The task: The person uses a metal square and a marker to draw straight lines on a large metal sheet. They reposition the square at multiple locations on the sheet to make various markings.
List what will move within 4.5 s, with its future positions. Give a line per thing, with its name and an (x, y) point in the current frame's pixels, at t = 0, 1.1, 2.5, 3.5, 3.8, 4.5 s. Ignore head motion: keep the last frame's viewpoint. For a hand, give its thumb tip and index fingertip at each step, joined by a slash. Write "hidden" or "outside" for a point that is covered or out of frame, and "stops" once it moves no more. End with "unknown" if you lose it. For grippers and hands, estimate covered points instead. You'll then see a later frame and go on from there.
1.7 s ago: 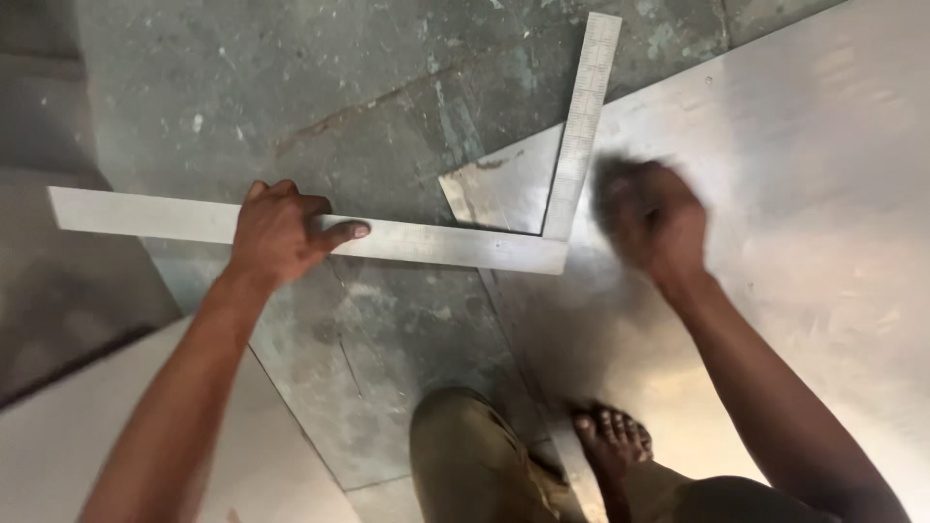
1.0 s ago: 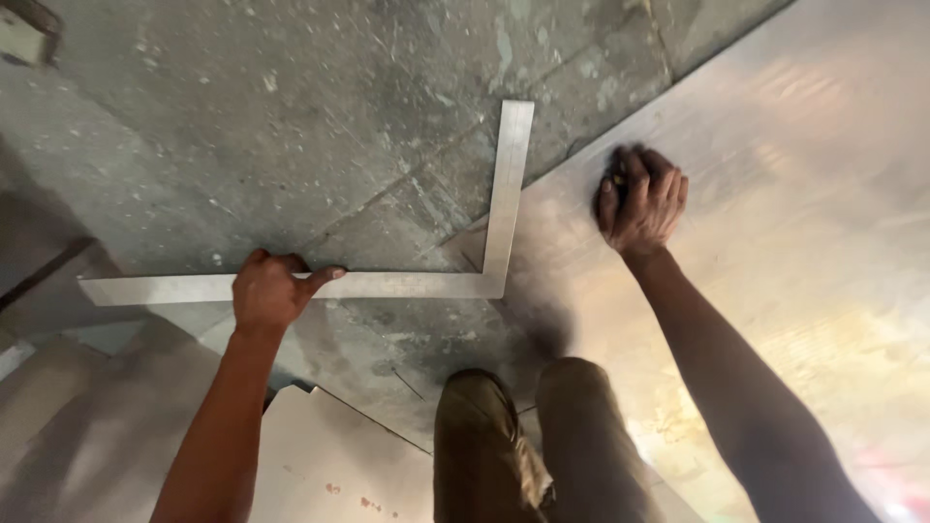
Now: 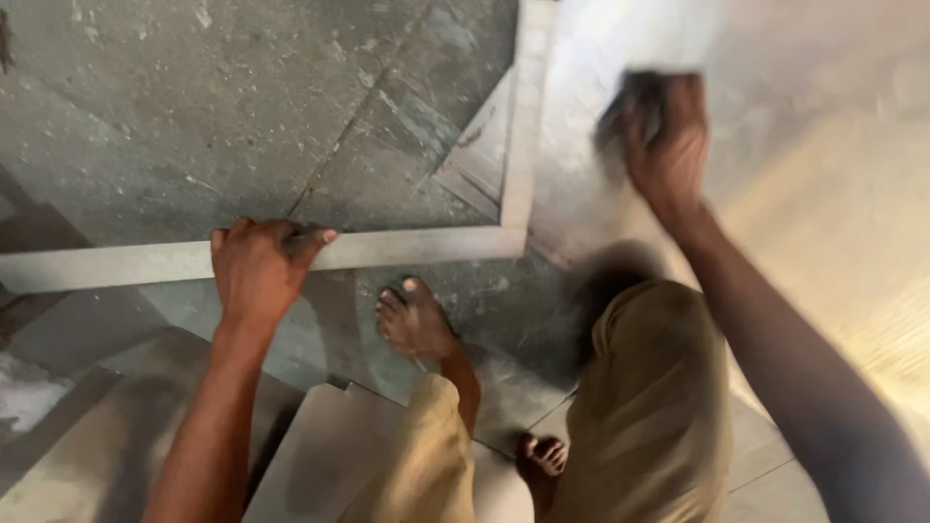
L-shaped steel square: (356, 248) (357, 226) (357, 255) (356, 250) stops
small yellowish marker: hidden (523, 278) (519, 285) (556, 206) (540, 168) hidden
left hand: (333, 240)/(297, 240) (323, 211)/(288, 218) (328, 240)/(289, 253) (326, 240)/(289, 251) (327, 242)/(293, 255) (328, 235)/(292, 246)
right hand: (638, 102)/(640, 78) (516, 283)/(527, 225) (517, 297)/(526, 235) (567, 219)/(566, 203) (540, 178)/(545, 140) (540, 217)/(540, 179)

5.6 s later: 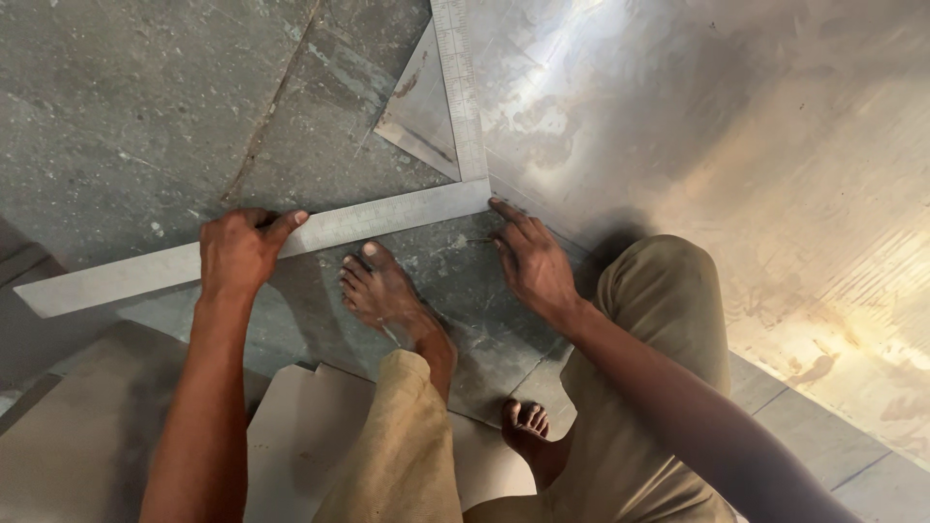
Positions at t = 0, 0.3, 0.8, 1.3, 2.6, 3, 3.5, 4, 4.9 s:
L-shaped steel square: (334, 228) (334, 225) (334, 224) (336, 222) (763, 199) (741, 213) (739, 196) (746, 208) (758, 210)
small yellowish marker: (497, 237) (513, 170) hidden hidden hidden hidden (624, 328) (655, 301) (604, 302)
left hand: (306, 214)/(275, 225) (304, 213)/(272, 233) (305, 210)/(274, 227) (305, 208)/(275, 224) (761, 181)/(796, 156) (745, 196)/(776, 191) (754, 174)/(782, 172) (759, 188)/(791, 188) (773, 196)/(793, 182)
right hand: (501, 244)/(499, 231) (524, 193)/(524, 178) (517, 233)/(500, 202) (513, 215)/(500, 178) (584, 351)/(618, 370) (608, 353)/(626, 367) (624, 325)/(630, 326) (651, 297)/(659, 305) (609, 296)/(596, 300)

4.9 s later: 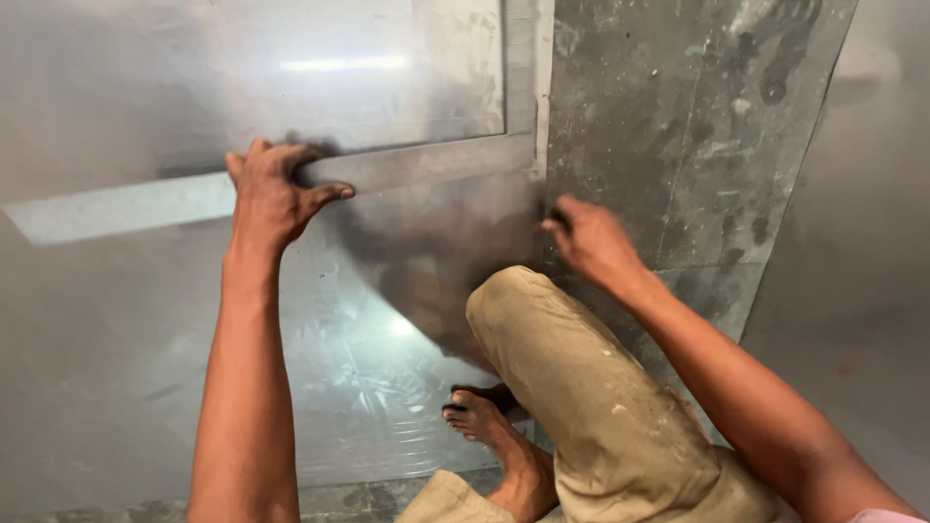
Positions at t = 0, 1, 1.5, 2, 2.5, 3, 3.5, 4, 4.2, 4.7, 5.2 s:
L-shaped steel square: (371, 170) (361, 191) (315, 259) (199, 341) (118, 399) (128, 355) (99, 372) (75, 431) (63, 457) (80, 445) (78, 442)
small yellowish marker: (554, 216) (551, 152) (549, 121) (337, 201) outside outside outside outside outside stops
left hand: (355, 193)/(324, 161) (349, 176)/(306, 169) (247, 305)/(200, 274) unknown
right hand: (545, 226)/(557, 221) (516, 175)/(516, 148) (555, 142)/(553, 108) (348, 207)/(349, 198) outside outside outside outside outside outside outside

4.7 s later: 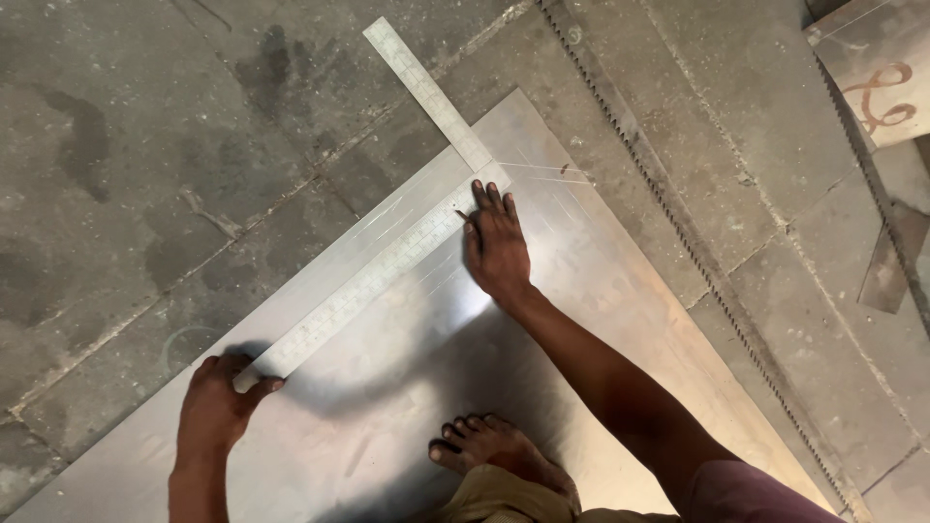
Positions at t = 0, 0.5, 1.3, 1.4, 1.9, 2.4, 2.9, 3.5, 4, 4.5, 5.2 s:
L-shaped steel square: (395, 261) (399, 258) (377, 267) (365, 276) (327, 315) (317, 326) (312, 333) (383, 242) (384, 235) (385, 231) (393, 221)
small yellowish marker: (462, 215) (465, 214) (452, 246) (451, 265) (447, 285) (444, 282) (443, 283) (448, 210) (447, 203) stops
left hand: (281, 383)/(252, 365) (279, 380)/(250, 364) (255, 398)/(221, 386) (242, 414)/(205, 405) (203, 481)/(153, 474) (212, 486)/(172, 473) (218, 477)/(174, 464) (268, 364)/(230, 344) (261, 358)/(236, 343) (258, 355)/(230, 332) (262, 343)/(242, 325)
right hand: (472, 225)/(473, 222) (474, 224)/(474, 219) (461, 254)/(462, 247) (458, 271)/(459, 266) (457, 291)/(456, 285) (455, 290)/(453, 282) (454, 291)/(451, 283) (457, 220)/(459, 211) (455, 212)/(455, 206) (456, 212)/(455, 206) (457, 206)/(453, 190)

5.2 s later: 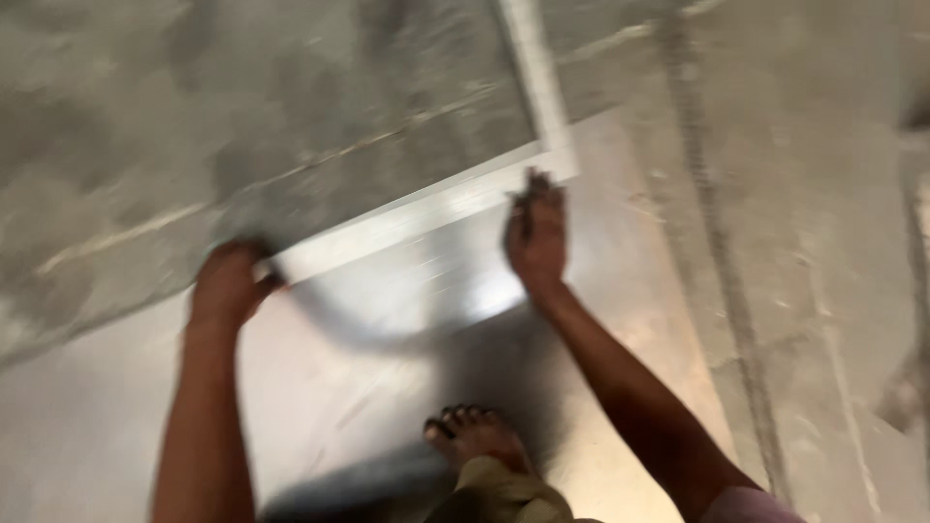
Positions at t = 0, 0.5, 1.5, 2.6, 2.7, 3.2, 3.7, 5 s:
L-shaped steel square: (450, 203) (458, 197) (452, 201) (425, 212) stops
small yellowish marker: (514, 198) (515, 192) hidden (285, 297) stops
left hand: (286, 283)/(272, 261) (296, 284)/(274, 259) (253, 303)/(233, 278) (270, 307)/(243, 278) stops
right hand: (519, 208)/(519, 191) (522, 200)/(530, 173) (460, 234)/(455, 227) (295, 305)/(288, 299) (295, 304)/(289, 299) (297, 301)/(292, 300) (293, 305)/(286, 300) (310, 304)/(299, 301)

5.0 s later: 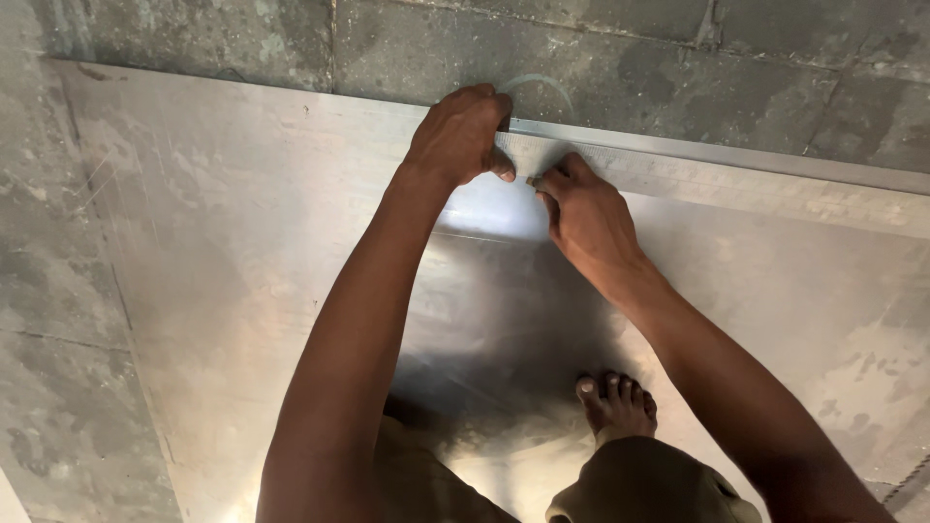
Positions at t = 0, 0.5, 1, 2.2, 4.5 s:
L-shaped steel square: (770, 190) (779, 191) (707, 167) (385, 120) (386, 121)
left hand: (503, 180)/(496, 132) (507, 171)/(498, 128) (442, 128)/(437, 70) (117, 87)/(36, 10) (144, 86)/outside

